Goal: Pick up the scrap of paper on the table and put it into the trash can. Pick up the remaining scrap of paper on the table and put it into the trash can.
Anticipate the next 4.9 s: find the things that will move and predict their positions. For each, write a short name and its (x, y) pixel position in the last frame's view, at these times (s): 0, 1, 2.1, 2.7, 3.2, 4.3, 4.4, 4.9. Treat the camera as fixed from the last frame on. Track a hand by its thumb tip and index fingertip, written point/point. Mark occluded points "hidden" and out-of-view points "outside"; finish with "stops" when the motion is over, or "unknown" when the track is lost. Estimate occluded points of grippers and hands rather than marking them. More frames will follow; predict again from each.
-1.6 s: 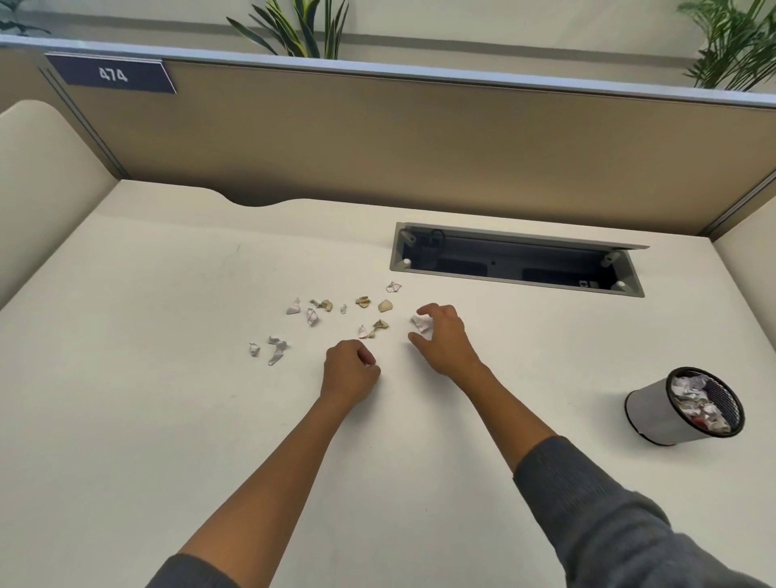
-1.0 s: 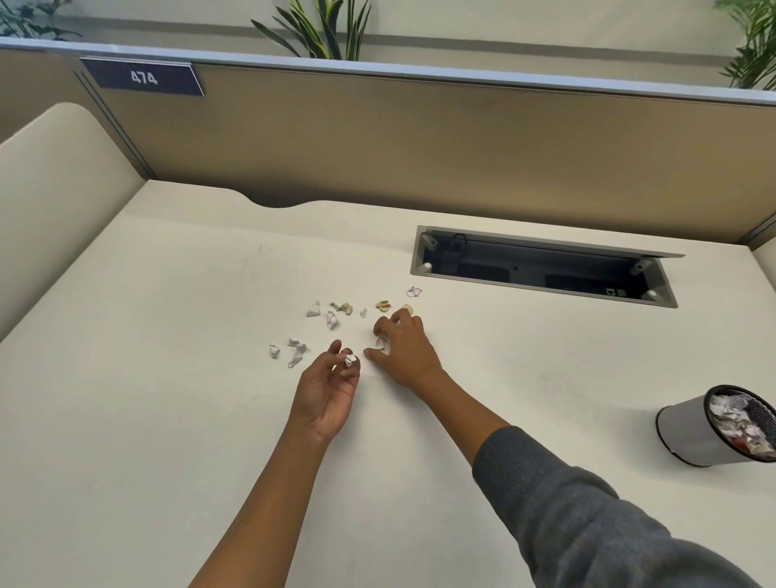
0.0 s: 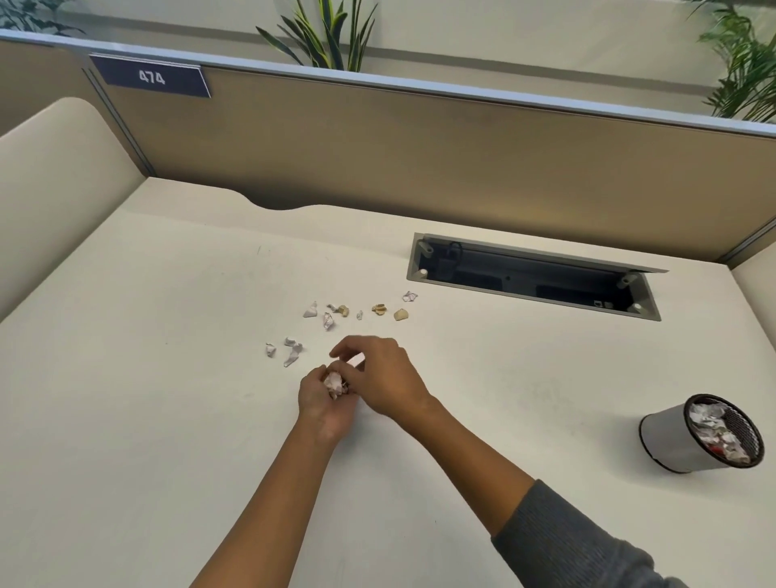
handful of crumpled white paper scraps: (335, 384) (264, 394) (263, 404) (253, 401) (258, 400) (309, 422) (318, 419) (312, 423)
small crumpled white paper scrap: hidden hidden (330, 424) (330, 424) (330, 424) (330, 424) (330, 424) (365, 411)
left hand: (332, 367)/(346, 359) (256, 384)/(259, 380) (254, 387)/(263, 378) (244, 383)/(252, 375) (248, 383)/(258, 374) (305, 401)/(318, 397) (318, 401)/(327, 393) (309, 405)/(320, 402)
right hand: (339, 363)/(332, 357) (302, 371)/(295, 372) (297, 355)/(282, 342) (314, 337)/(306, 319) (312, 388)/(317, 366) (314, 399)/(307, 400) (303, 405)/(297, 403) (365, 422)/(362, 409)

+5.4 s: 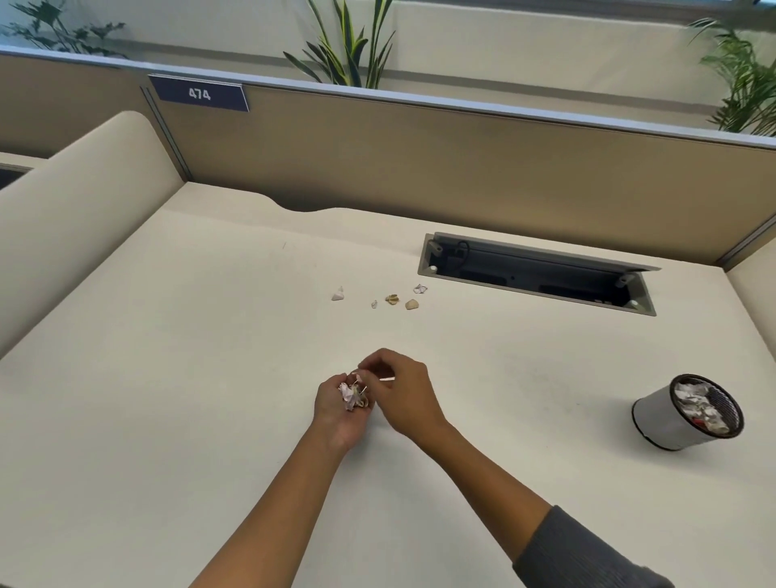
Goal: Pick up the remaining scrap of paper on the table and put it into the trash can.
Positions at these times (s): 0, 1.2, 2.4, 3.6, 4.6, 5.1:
handful of crumpled white paper scraps: (354, 393) (668, 399) hidden hidden hidden hidden
left hand: (351, 378)/(365, 373) (490, 397)/(472, 366) (486, 405)/(475, 368) (438, 379)/(432, 347) (370, 307)/(375, 295) (368, 322)/(374, 307)
right hand: (366, 374)/(360, 375) (680, 383)/(674, 360) (704, 388)/(703, 363) (581, 348)/(593, 325) (426, 312)/(431, 286) (396, 316)/(390, 295)

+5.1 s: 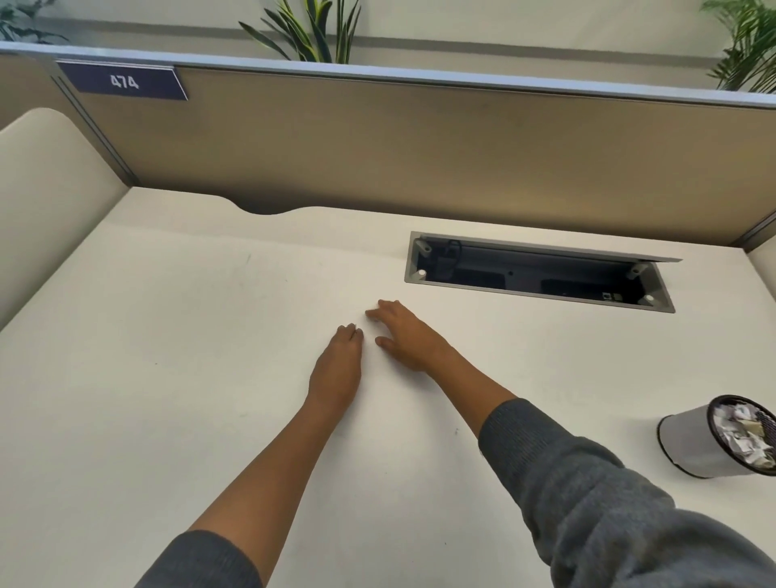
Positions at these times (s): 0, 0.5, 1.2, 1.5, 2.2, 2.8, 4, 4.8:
bunch of yellow and white paper scraps: hidden hidden (515, 494) (571, 509) outside (775, 445) hidden hidden
left hand: (349, 347)/(355, 327) (334, 388)/(353, 393) (501, 486)/(517, 486) (579, 518)/(584, 508) (510, 485)/(469, 426) (511, 489)/(470, 427) (482, 509)/(428, 424) (481, 513)/(430, 423)
right hand: (381, 337)/(373, 311) (428, 378)/(422, 384) (516, 469)/(504, 471) (557, 492)/(549, 492) outside outside (461, 443)/(458, 437) (613, 451)/(619, 450)

